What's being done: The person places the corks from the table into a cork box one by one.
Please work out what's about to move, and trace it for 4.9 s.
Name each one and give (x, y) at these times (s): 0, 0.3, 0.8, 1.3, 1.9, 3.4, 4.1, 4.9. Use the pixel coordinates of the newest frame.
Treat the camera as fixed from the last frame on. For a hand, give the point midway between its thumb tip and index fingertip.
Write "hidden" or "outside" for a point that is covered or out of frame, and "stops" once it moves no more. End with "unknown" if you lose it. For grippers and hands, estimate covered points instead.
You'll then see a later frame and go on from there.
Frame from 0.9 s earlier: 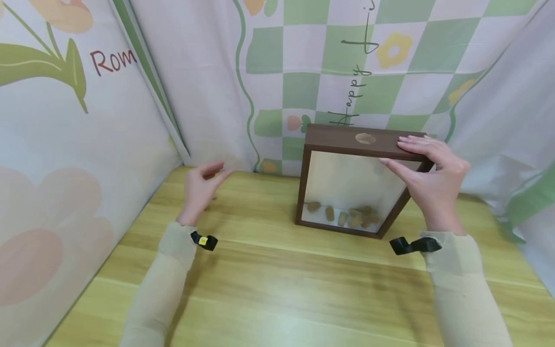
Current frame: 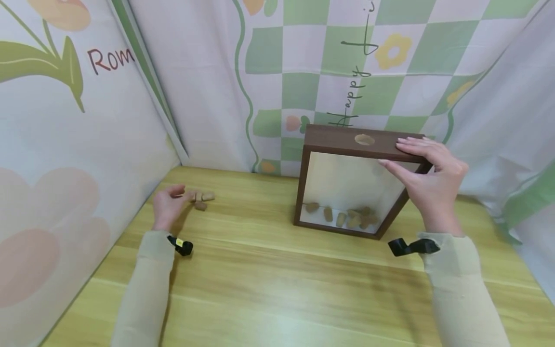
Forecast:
light tan cork: (192, 197) (192, 197) (192, 194) (193, 194) (194, 193) (269, 139) (349, 125) (362, 137)
left hand: (202, 190) (202, 193) (201, 195) (201, 194) (205, 194) (274, 139) (355, 121) (374, 124)

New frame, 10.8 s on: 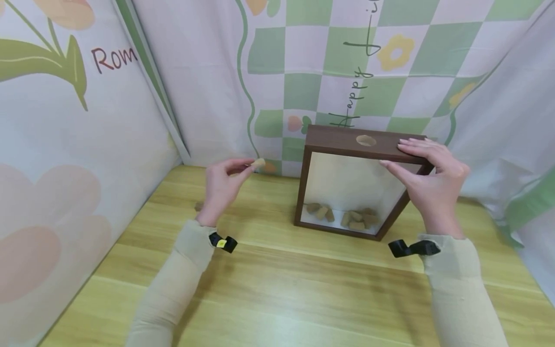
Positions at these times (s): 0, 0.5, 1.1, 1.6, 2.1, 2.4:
light tan cork: (258, 164) (284, 156) (315, 136) (348, 123) (363, 131) (364, 136)
left hand: (266, 163) (291, 158) (320, 137) (355, 121) (372, 125) (373, 126)

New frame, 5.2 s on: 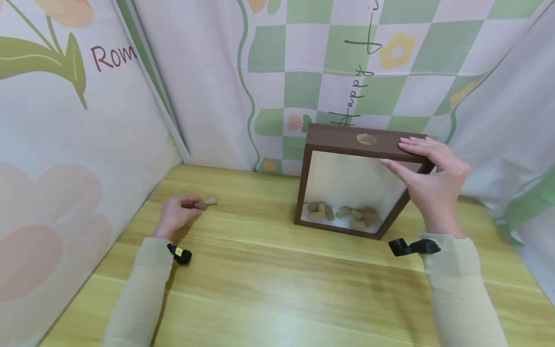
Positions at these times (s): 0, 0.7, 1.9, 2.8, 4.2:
darker brown cork: (201, 205) (203, 205) (252, 157) (328, 132) (355, 203)
left hand: (212, 204) (214, 205) (263, 159) (334, 131) (378, 121)

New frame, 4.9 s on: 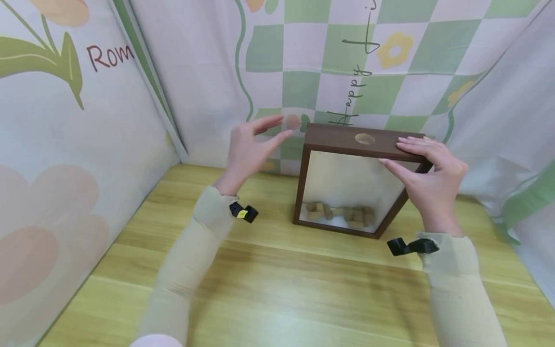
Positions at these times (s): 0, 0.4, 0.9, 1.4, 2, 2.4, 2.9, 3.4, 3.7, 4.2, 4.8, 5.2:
light tan cork: hidden hidden (210, 202) (210, 202) (210, 201) (211, 199) (216, 183) (246, 166) (270, 151) (322, 132) (366, 126) (356, 162)
left hand: (300, 124) (254, 153) (225, 187) (220, 199) (220, 201) (221, 199) (229, 182) (257, 166) (279, 151) (330, 127) (375, 119) (381, 118)

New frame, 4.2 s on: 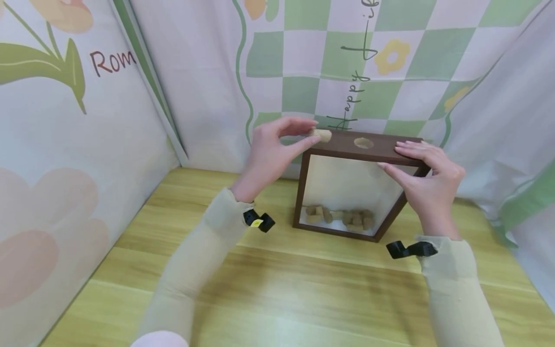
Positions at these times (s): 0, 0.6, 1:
light tan cork: (322, 136) (365, 130) (355, 165)
left hand: (330, 131) (374, 123) (379, 122)

